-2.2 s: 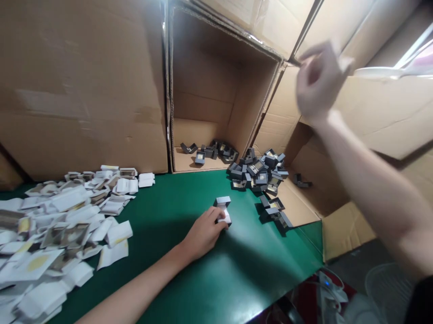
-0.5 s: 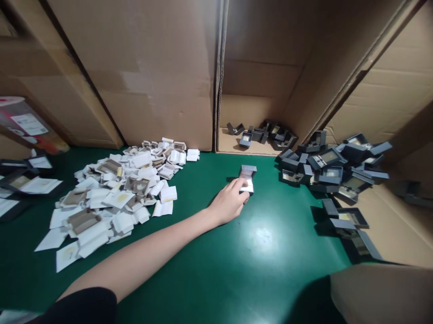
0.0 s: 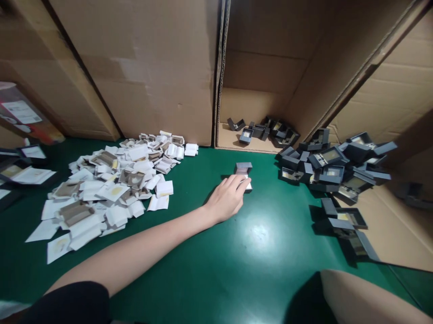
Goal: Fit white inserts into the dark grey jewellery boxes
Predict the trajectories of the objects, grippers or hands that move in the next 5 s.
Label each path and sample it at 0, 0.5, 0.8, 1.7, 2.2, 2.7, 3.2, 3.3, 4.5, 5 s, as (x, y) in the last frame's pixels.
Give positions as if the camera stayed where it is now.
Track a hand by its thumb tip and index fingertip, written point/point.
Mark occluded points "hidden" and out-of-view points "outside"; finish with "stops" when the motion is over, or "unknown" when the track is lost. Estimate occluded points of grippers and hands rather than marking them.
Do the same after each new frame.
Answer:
dark grey jewellery box: (244, 176) (238, 171) (235, 169) (235, 167) (236, 171) (234, 178) (235, 185) (235, 187) outside outside
left hand: (239, 195)/(250, 184) (240, 195)/(244, 180) (240, 194)/(239, 183) (236, 191)/(239, 181) (235, 192)/(241, 183) (235, 193)/(233, 162) (233, 185)/(234, 177) (232, 185)/(234, 180) outside (5, 219)/outside

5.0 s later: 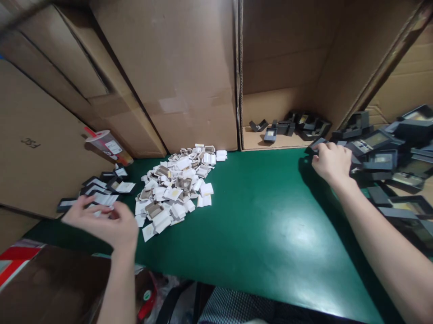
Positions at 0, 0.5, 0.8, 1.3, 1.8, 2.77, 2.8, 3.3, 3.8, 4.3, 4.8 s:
dark grey jewellery box: (318, 147) (314, 149) (319, 142) (271, 163) (263, 169) (258, 175) (258, 175) (260, 174) (249, 178) (249, 178) (245, 184)
white folded insert: hidden hidden hidden hidden hidden (232, 187) (231, 187) (231, 178) (242, 190) (250, 189) (251, 189)
left hand: (127, 209)/(89, 197) (238, 191)/(245, 181) (243, 189)/(252, 186) (245, 197)/(248, 196) (230, 189)/(231, 176) (238, 190)/(239, 174) (237, 190)/(238, 173) (230, 175)/(227, 175) (243, 184)/(241, 182) (249, 191)/(239, 174) (252, 201)/(246, 171)
right hand: (316, 155)/(314, 150) (319, 147)/(321, 140) (324, 139)/(332, 131) (269, 172)/(261, 169) (263, 179)/(257, 179) (268, 179)/(261, 182) (268, 179)/(260, 182) (257, 185)/(255, 184) (248, 193)/(248, 180) (252, 186)/(251, 183) (253, 184)/(254, 181)

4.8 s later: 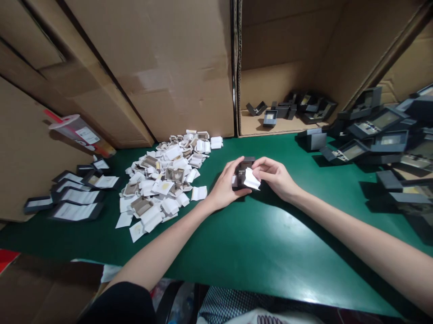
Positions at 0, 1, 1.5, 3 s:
right hand: (253, 173)/(254, 170) (258, 173)/(253, 177) (260, 174)/(250, 175) (252, 181)/(249, 183)

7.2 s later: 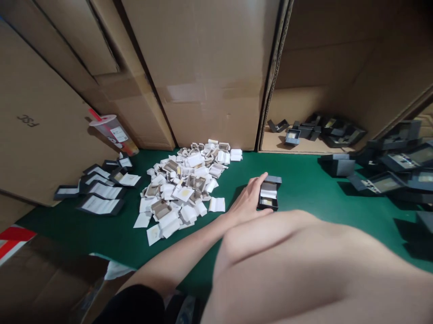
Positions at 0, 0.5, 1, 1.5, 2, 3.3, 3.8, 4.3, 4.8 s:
dark grey jewellery box: (269, 193) (269, 194) (268, 196) (268, 194) (262, 187) (262, 178) (262, 177) (272, 186) (277, 191)
white folded insert: (269, 193) (267, 194) (267, 195) (267, 195) (263, 188) (262, 179) (261, 178) (269, 189) hidden
white folded insert: (235, 155) (235, 155) (234, 155) (262, 161) (291, 188) (282, 191) (270, 209) (287, 192) (279, 198)
left hand: (274, 213)/(267, 173) (272, 208)/(264, 175) (273, 216)/(267, 176) (271, 212)/(268, 175) (266, 202)/(260, 169) (264, 190)/(258, 173) (261, 186)/(247, 162) (269, 203)/(266, 172) (272, 208)/(271, 176)

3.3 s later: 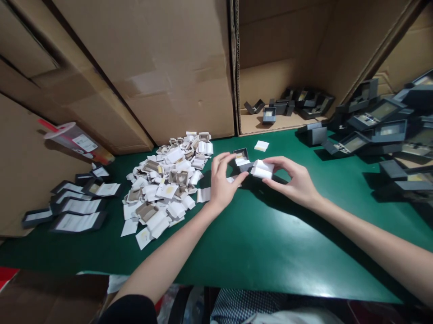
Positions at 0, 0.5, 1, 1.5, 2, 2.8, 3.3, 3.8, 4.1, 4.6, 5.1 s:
dark grey jewellery box: (242, 161) (244, 161) (253, 167) (258, 171) (257, 171) (258, 171) (260, 169) (260, 174) (263, 173) (262, 173) (259, 167)
white folded insert: (242, 162) (243, 162) (251, 171) hidden hidden hidden hidden hidden hidden hidden hidden
white folded insert: (262, 170) (254, 189) (266, 170) (261, 177) (259, 177) (259, 177) (257, 178) (255, 178) (255, 178) (256, 177) (256, 174)
left hand: (246, 172)/(237, 157) (244, 169)/(227, 149) (253, 184)/(246, 155) (256, 188)/(251, 157) (256, 188)/(251, 157) (255, 187)/(252, 156) (259, 188)/(260, 173) (256, 185)/(259, 174) (256, 184)/(260, 180) (255, 184)/(257, 187) (257, 186)/(263, 182)
right hand: (266, 179)/(264, 165) (261, 197)/(251, 183) (270, 178)/(263, 164) (265, 183)/(255, 172) (263, 183)/(254, 170) (262, 185)/(259, 177) (267, 178)/(263, 178) (267, 181)/(261, 180) (266, 179)/(259, 178) (266, 181)/(262, 183) (267, 174)/(267, 177)

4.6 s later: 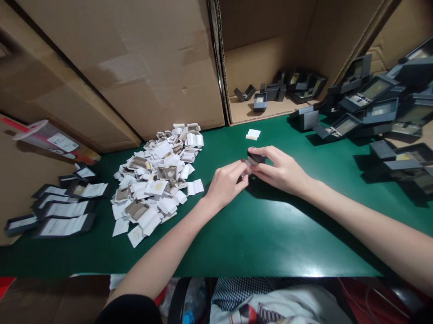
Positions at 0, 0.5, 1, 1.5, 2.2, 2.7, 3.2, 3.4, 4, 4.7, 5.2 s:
dark grey jewellery box: (252, 163) (249, 157) (251, 155) (247, 154) (250, 157) (250, 157) (248, 157) (249, 156) (250, 157) (246, 153) (247, 152)
left hand: (245, 175)/(248, 177) (247, 176)/(254, 173) (249, 175)/(256, 171) (250, 175)/(257, 171) (247, 170)/(252, 163) (247, 172)/(251, 163) (245, 172)/(251, 158) (245, 172)/(253, 161) (245, 172)/(251, 160) (246, 176)/(252, 163) (249, 180)/(253, 164)
right hand: (256, 171)/(253, 173) (257, 164)/(257, 167) (260, 160)/(257, 161) (256, 162)/(251, 159) (252, 162)/(252, 161) (254, 159)/(254, 162) (253, 162)/(254, 159) (253, 162)/(254, 158) (257, 160)/(253, 161) (260, 166)/(250, 158) (263, 162)/(253, 161)

